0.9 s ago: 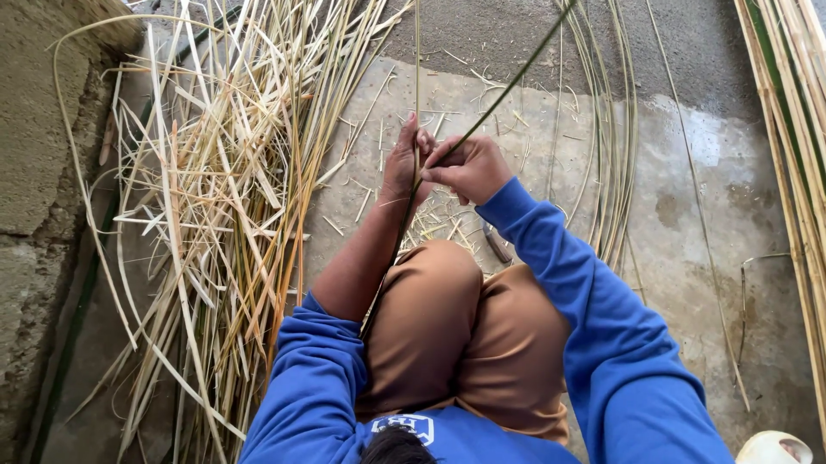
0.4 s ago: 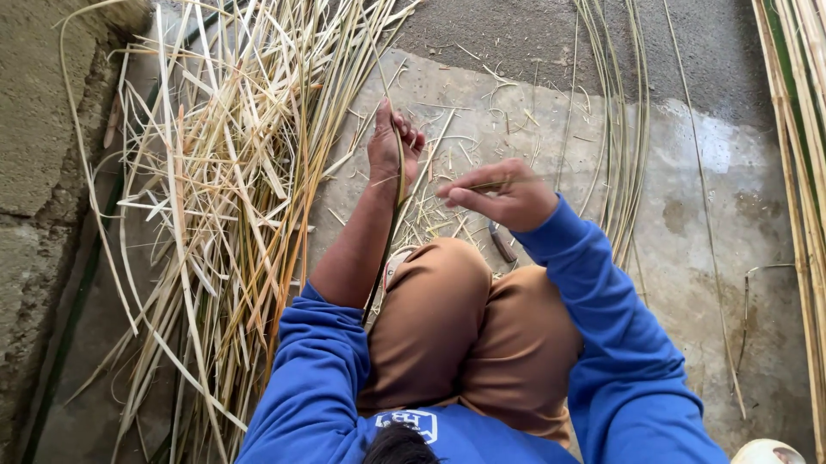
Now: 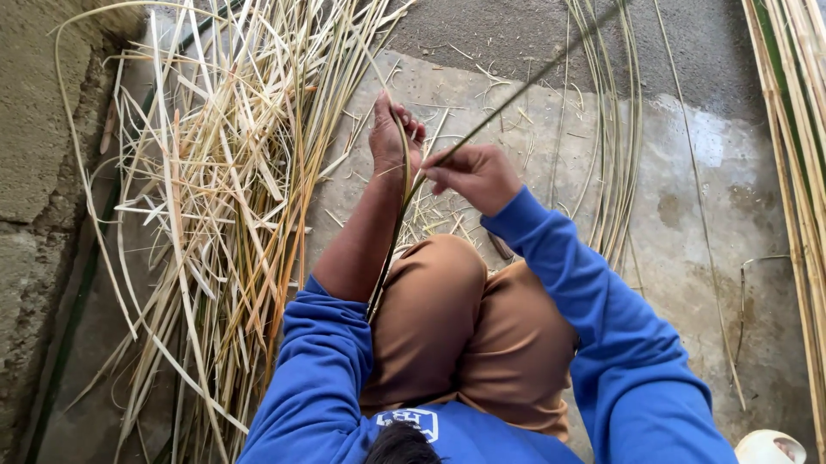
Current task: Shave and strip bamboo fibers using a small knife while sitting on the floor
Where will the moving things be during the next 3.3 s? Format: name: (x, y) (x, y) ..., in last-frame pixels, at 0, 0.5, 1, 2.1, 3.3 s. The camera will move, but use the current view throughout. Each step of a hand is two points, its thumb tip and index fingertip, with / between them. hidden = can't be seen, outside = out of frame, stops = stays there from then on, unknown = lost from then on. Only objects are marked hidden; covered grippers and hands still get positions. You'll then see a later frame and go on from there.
long partly split green bamboo strip: (408, 196) (419, 179) (416, 202) (419, 179) (424, 162)
left hand: (380, 92)/(396, 116) (410, 112)/(420, 138) (394, 103)/(405, 125) (410, 114)/(423, 126) (419, 123)/(429, 138)
right hand: (430, 180)/(428, 164) (444, 147)/(445, 140) (472, 151)/(465, 159) (450, 181)/(453, 183) (447, 151)/(451, 151)

